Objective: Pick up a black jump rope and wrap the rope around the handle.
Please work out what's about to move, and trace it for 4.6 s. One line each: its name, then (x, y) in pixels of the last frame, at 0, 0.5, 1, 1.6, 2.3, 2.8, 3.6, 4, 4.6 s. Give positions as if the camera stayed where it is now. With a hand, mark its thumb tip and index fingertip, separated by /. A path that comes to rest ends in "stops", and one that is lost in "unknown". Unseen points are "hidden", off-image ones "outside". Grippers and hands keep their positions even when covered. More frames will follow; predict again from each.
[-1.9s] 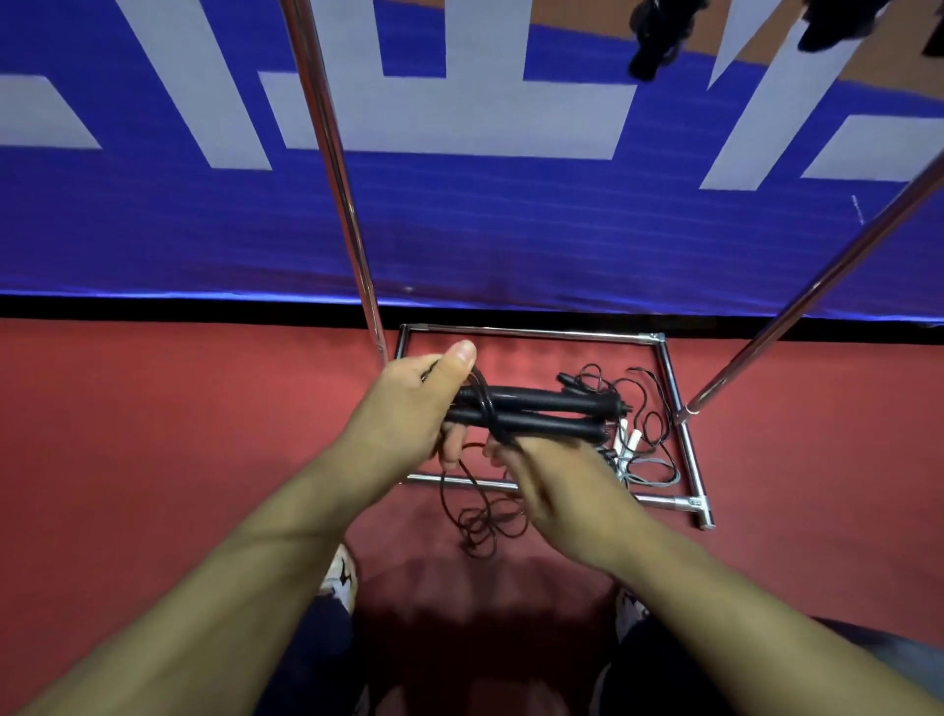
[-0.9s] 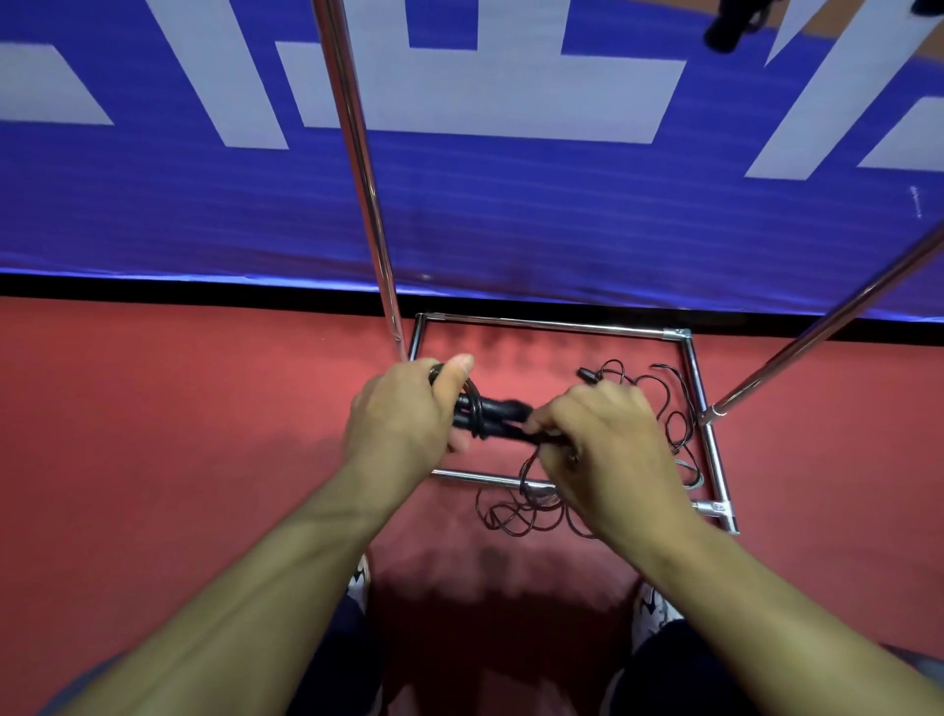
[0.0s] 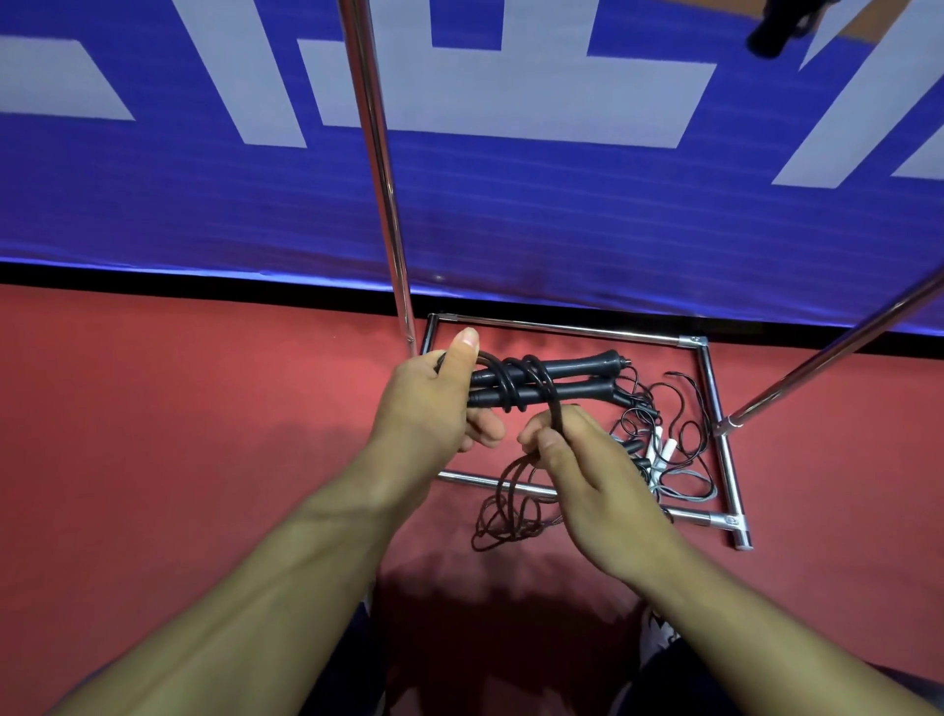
black jump rope: (524, 384) (535, 411) (537, 418) (529, 444) (540, 490) (497, 457) (506, 402) (524, 409) (552, 396)
left hand: (470, 328)/(497, 377) (497, 345)/(496, 393) (489, 344)/(507, 378) (500, 345)/(501, 375) (533, 398)/(540, 402) (460, 346)/(470, 361) (447, 334)/(459, 339) (466, 332)/(489, 371) (519, 357)/(525, 371)
right hand: (541, 435)/(521, 444) (540, 448)/(532, 460) (536, 454)/(513, 443) (528, 484)/(509, 471) (551, 422)/(596, 429) (572, 473)/(562, 465) (532, 438)/(519, 427) (564, 403)/(548, 442) (593, 384)/(592, 418)

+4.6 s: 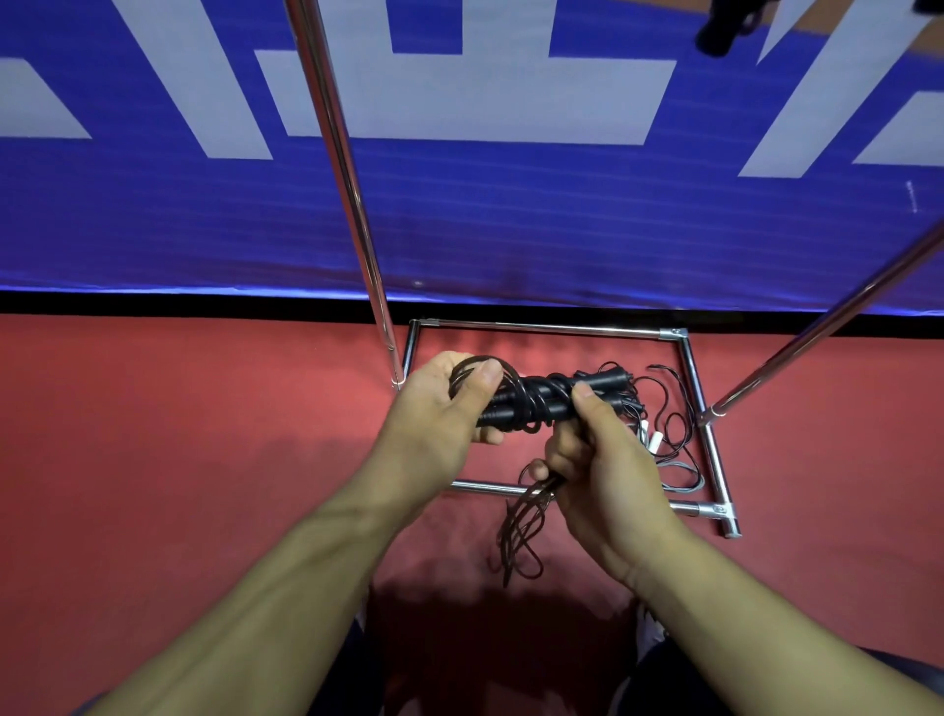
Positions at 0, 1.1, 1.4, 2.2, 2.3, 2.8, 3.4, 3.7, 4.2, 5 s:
black jump rope: (528, 402) (511, 472) (498, 465) (472, 393) (468, 391) (499, 436) (481, 411) (467, 390) (477, 407) (474, 397)
left hand: (493, 364)/(500, 378) (488, 379)/(516, 395) (481, 373)/(499, 388) (412, 334)/(441, 336) (408, 335)/(436, 334) (463, 350)/(490, 360) (424, 334)/(450, 339) (399, 326)/(427, 327) (418, 337)/(444, 341) (403, 334)/(429, 332)
right hand: (569, 387)/(568, 423) (553, 425)/(547, 414) (551, 417)/(562, 407) (496, 467)/(496, 488) (500, 471)/(495, 485) (520, 469)/(517, 479) (542, 454)/(540, 432) (519, 436)/(515, 454) (497, 453)/(468, 471) (522, 425)/(500, 455)

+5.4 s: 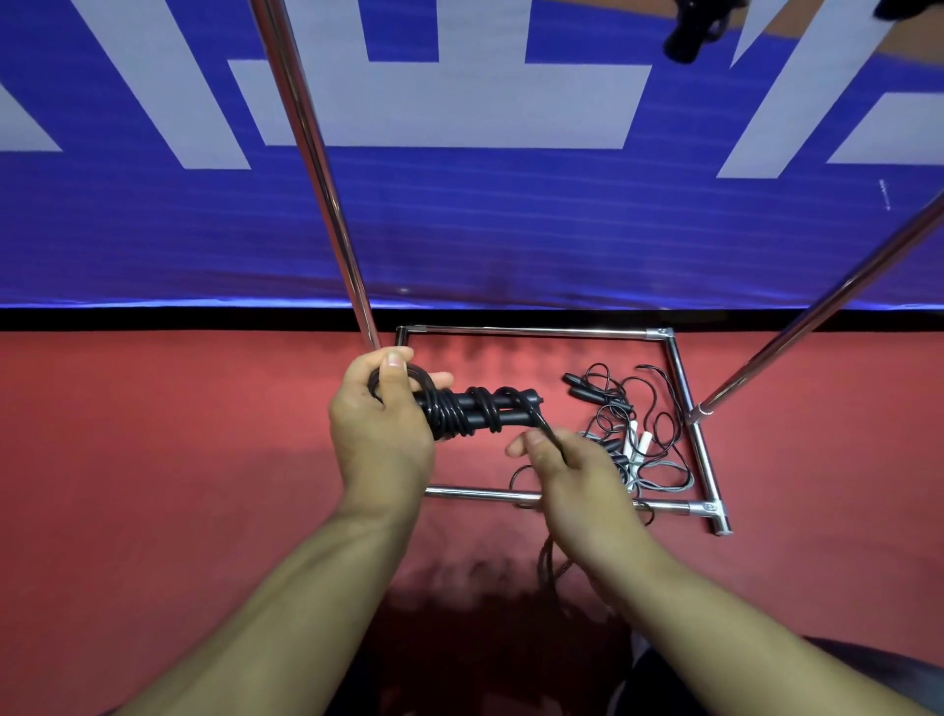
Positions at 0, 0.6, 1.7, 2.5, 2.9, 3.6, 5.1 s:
black jump rope: (460, 412) (469, 410) (516, 415) (521, 420) (510, 407) (508, 405) (443, 451)
left hand: (386, 355)/(413, 352) (392, 357)/(418, 352) (452, 355)/(469, 401) (462, 366)/(473, 416) (445, 341)/(460, 414) (433, 334)/(450, 399) (390, 353)/(420, 358)
right hand: (529, 426)/(506, 452) (509, 418)/(502, 450) (535, 399)/(509, 377) (545, 403)/(501, 393) (532, 400)/(508, 441) (559, 383)/(557, 435) (513, 455)/(537, 454)

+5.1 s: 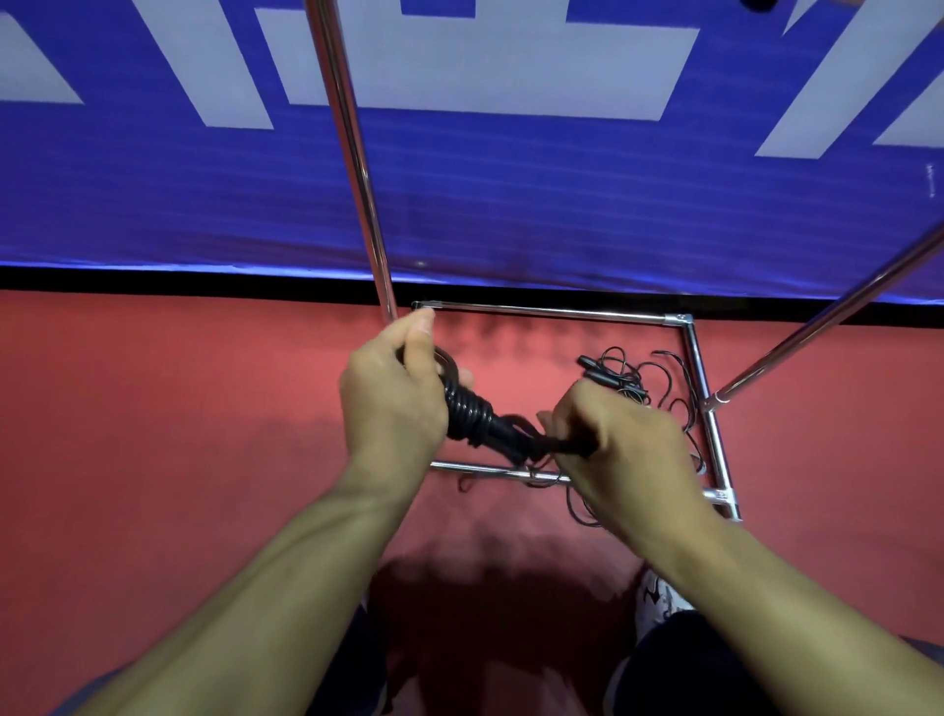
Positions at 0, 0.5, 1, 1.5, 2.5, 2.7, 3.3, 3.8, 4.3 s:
black jump rope: (472, 418) (483, 381) (471, 391) (471, 381) (483, 391) (480, 389) (472, 383) (507, 391) (464, 377)
left hand: (421, 317)/(452, 324) (396, 314)/(422, 302) (386, 321)/(417, 310) (382, 315)/(413, 306) (404, 312)/(440, 301) (395, 324)/(428, 316) (383, 333)/(417, 326) (419, 323)/(460, 321) (373, 320)/(408, 311)
right hand: (541, 425)/(570, 424) (503, 437)/(488, 465) (508, 447)/(518, 470) (544, 386)/(483, 428) (558, 385)/(578, 397) (554, 411)/(548, 408) (527, 413)/(504, 430) (548, 366)/(532, 406) (500, 457)/(486, 462)

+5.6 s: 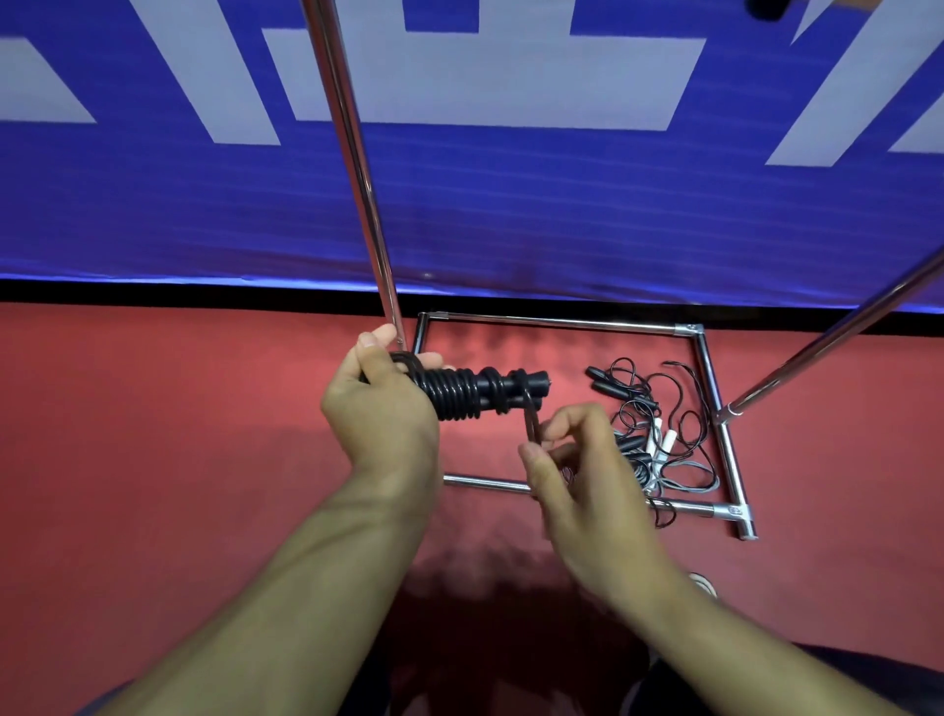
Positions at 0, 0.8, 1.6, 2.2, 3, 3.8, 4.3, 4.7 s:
black jump rope: (459, 393) (459, 387) (475, 407) (497, 391) (500, 398) (485, 384) (436, 369) (443, 383)
left hand: (362, 335)/(399, 326) (361, 347)/(396, 335) (388, 357)/(424, 351) (398, 321)/(439, 321) (401, 329)/(442, 330) (384, 328)/(419, 322) (340, 325)/(373, 316) (357, 315)/(393, 315)
right hand: (523, 442)/(537, 435) (548, 425)/(516, 404) (521, 414)/(512, 407) (566, 384)/(537, 426) (578, 370)/(547, 368) (532, 416)/(507, 423) (517, 445)/(505, 475) (508, 463)/(499, 466)

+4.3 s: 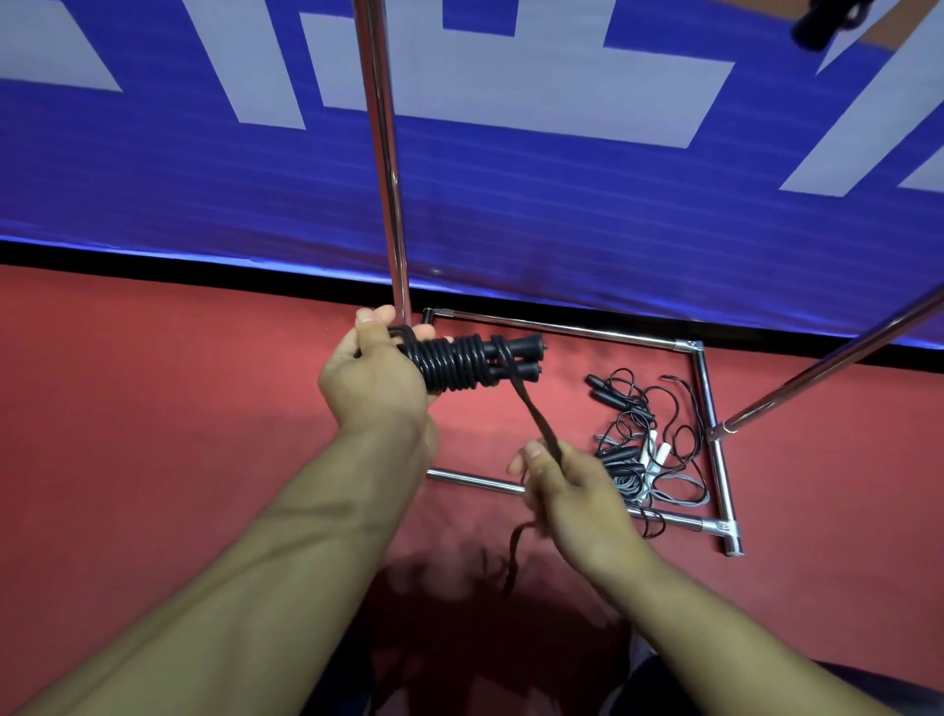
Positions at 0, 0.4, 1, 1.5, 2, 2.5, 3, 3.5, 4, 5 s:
black jump rope: (453, 363) (458, 377) (473, 399) (466, 393) (474, 399) (494, 415) (514, 406) (464, 368) (414, 350) (479, 418)
left hand: (363, 312)/(396, 305) (381, 303)/(416, 306) (398, 306)/(433, 317) (380, 319)/(417, 326) (387, 332)/(422, 336) (417, 366)/(443, 368) (427, 336)/(466, 345) (377, 309)/(412, 309) (321, 310)/(351, 305) (413, 326)/(442, 340)
right hand: (526, 443)/(512, 472) (516, 461)/(505, 464) (552, 452)/(554, 441) (522, 441)/(494, 452) (517, 446)/(501, 467) (547, 410)/(520, 386) (565, 403)/(537, 476) (520, 461)/(503, 479) (507, 469)/(493, 474) (544, 467)/(519, 449)

